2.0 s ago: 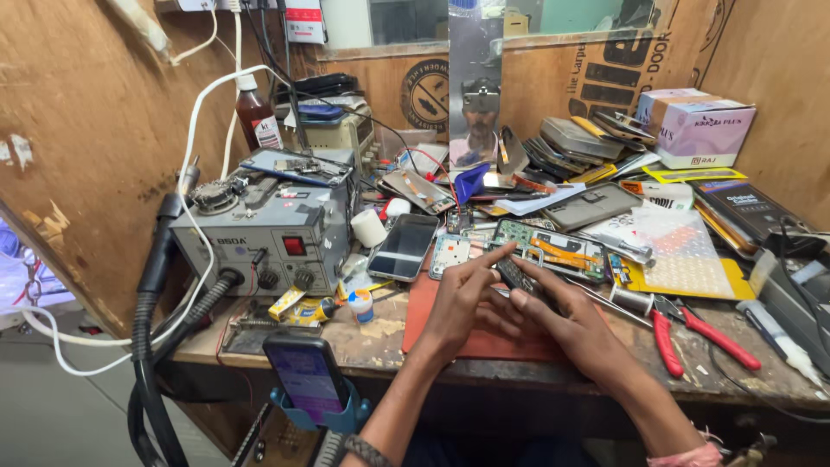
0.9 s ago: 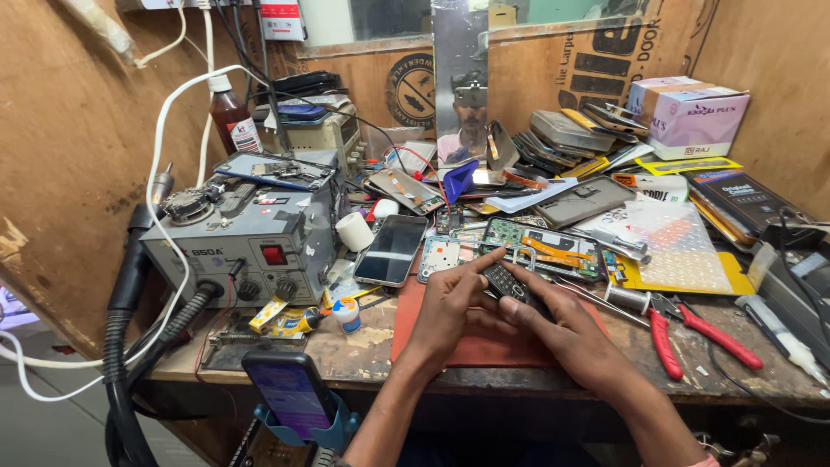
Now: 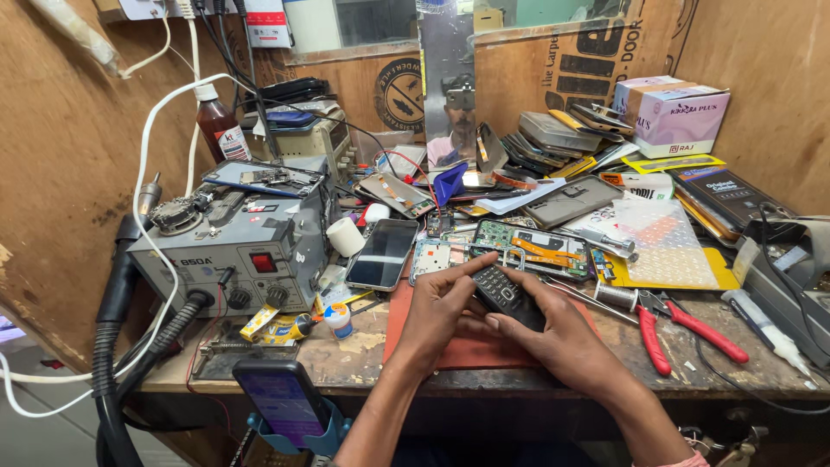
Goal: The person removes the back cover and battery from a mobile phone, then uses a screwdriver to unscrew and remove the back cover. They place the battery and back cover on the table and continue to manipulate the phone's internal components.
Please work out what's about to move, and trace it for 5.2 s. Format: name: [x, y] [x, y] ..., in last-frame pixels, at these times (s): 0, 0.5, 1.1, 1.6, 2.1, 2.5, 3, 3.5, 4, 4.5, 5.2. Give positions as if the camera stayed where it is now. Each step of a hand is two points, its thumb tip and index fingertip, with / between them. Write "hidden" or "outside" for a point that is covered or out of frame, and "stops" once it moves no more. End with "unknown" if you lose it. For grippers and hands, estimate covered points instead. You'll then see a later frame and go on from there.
black keypad phone: [507, 297] [524, 278] [543, 270] [544, 272] [535, 273] [519, 290] [509, 291] [506, 294] [503, 299] [498, 294] [565, 277]
black phone back cover: hidden hidden hidden hidden hidden hidden hidden hidden hidden [500, 306] [459, 275]
pale smartphone inner frame: [449, 259] [449, 259] [472, 257] [472, 216] [481, 223] [477, 230] stops
left hand: [469, 282]/[494, 258] [464, 284]/[466, 239] [453, 293]/[480, 229] [449, 217]/[460, 209] [449, 210]/[454, 203] [482, 271]/[500, 263] [472, 271]/[494, 261] [476, 282]/[488, 265] [471, 276]/[490, 271] [473, 275]/[490, 273] [427, 268]/[431, 257]
right hand: [491, 323]/[501, 270] [509, 293]/[519, 261] [534, 277]/[531, 266] [535, 274]/[532, 266] [532, 279]/[522, 282] [508, 300]/[512, 268] [507, 304]/[510, 274] [501, 309]/[506, 276] [496, 314]/[501, 280] [504, 298]/[493, 270] [593, 256]/[552, 263]

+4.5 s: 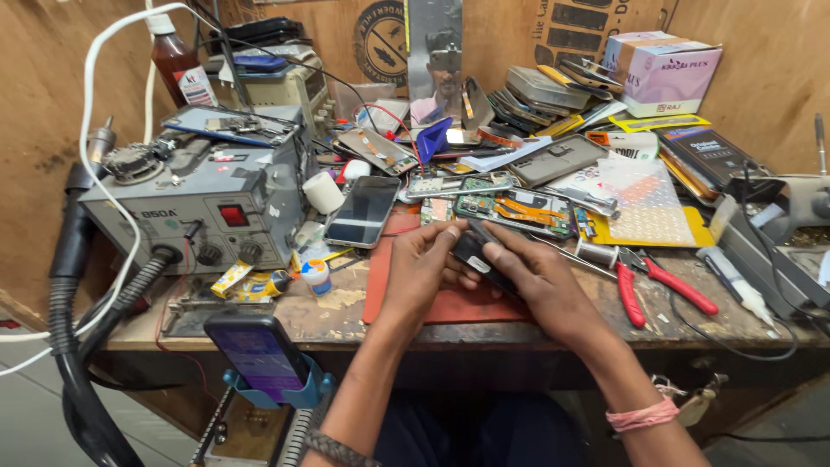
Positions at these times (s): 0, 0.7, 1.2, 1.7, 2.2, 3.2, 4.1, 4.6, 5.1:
black keypad phone: [481, 249] [550, 231] [525, 255] [510, 262] [499, 258] [487, 255] [496, 265] stops
black phone back cover: [484, 261] [441, 229] [386, 217] [380, 223] stops
bubble wrap sheet: [642, 201] [642, 201] [642, 201] [642, 201] [642, 201] [642, 201] [629, 175] [638, 168] [630, 200]
left hand: [456, 229]/[473, 228] [408, 222]/[412, 211] [403, 225]/[354, 205] [471, 234]/[463, 215] [482, 240]/[476, 214] [488, 273]/[484, 231] [498, 288]/[491, 241] stops
right hand: [489, 252]/[476, 225] [579, 209]/[536, 217] [541, 227]/[515, 242] [521, 236]/[495, 240] [520, 240]/[508, 230] [505, 255]/[512, 222] [601, 197]/[614, 187] [601, 190]/[621, 195] [651, 126]/[658, 139]

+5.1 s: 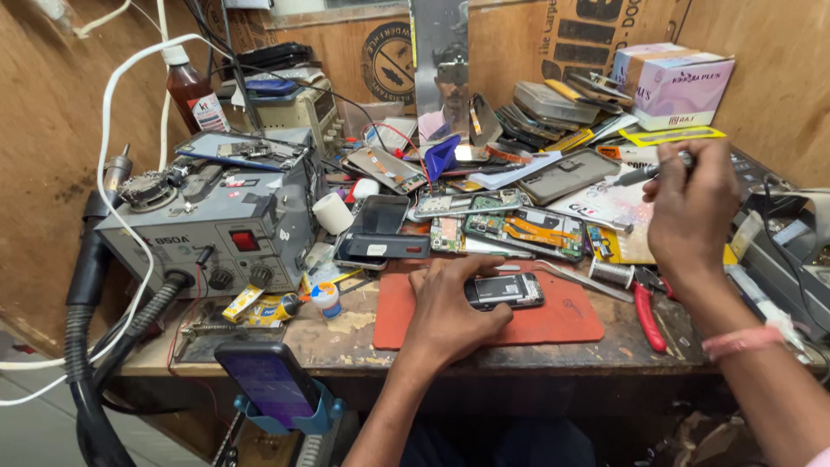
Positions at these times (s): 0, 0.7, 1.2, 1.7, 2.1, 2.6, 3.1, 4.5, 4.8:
grey precision screwdriver: [645, 173] [581, 264] [580, 259] [566, 255] [558, 258] [558, 255] [544, 257] [556, 254] [558, 257]
left hand: [504, 313]/[498, 263] [506, 314]/[508, 276] [463, 321]/[482, 289] [471, 318]/[473, 298] stops
right hand: [664, 147]/[672, 159] [566, 287]/[577, 215] [574, 267]/[605, 207] [546, 276]/[566, 217] [537, 272]/[554, 215] [540, 271]/[548, 214] [540, 276]/[528, 210] [541, 269]/[551, 210] [540, 268]/[556, 213]

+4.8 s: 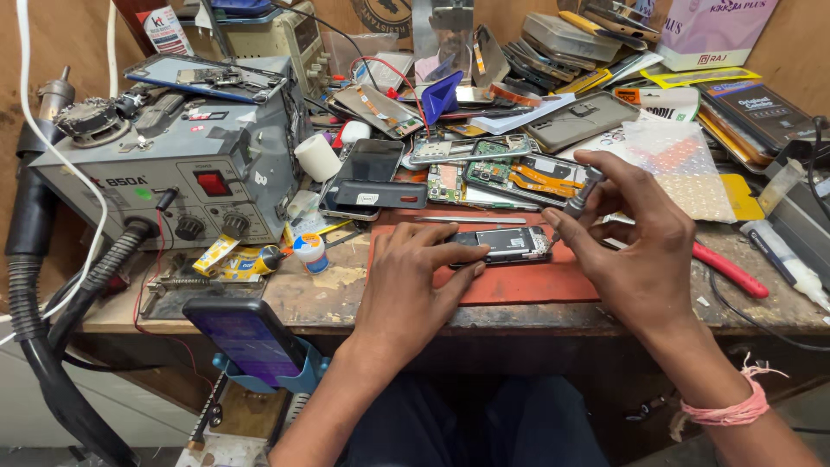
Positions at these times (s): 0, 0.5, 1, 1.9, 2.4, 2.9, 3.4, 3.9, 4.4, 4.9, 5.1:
right hand: [551, 217]/[576, 153] [552, 219]/[573, 150] [562, 223]/[577, 143] [553, 224]/[573, 155] [558, 222]/[576, 146] [558, 221]/[575, 149] [556, 222]/[574, 147] [553, 222]/[570, 150] [556, 223]/[578, 143] [562, 225]/[578, 142] [566, 230]/[578, 143]

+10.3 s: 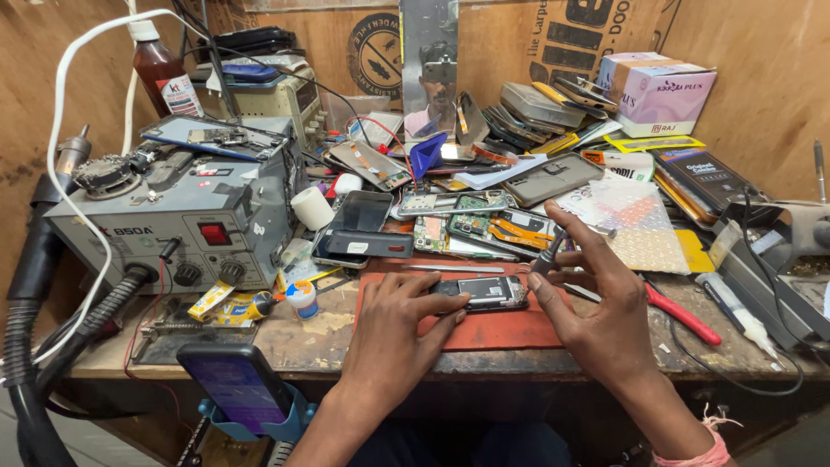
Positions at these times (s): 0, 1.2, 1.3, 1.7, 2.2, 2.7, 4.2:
grey precision screwdriver: [545, 259] [546, 259] [543, 262] [545, 259] [540, 269] [546, 259] [566, 260]
left hand: [457, 320]/[462, 301] [458, 318]/[461, 300] [458, 319]/[460, 300] [458, 318]/[461, 300] [455, 318]/[460, 300] [457, 318]/[459, 300] [407, 303]/[404, 290]
right hand: [532, 281]/[554, 207] [538, 278]/[553, 204] [546, 277]/[554, 205] [537, 278]/[555, 206] [548, 277]/[550, 209] [526, 279]/[553, 207] [556, 261]/[590, 218]

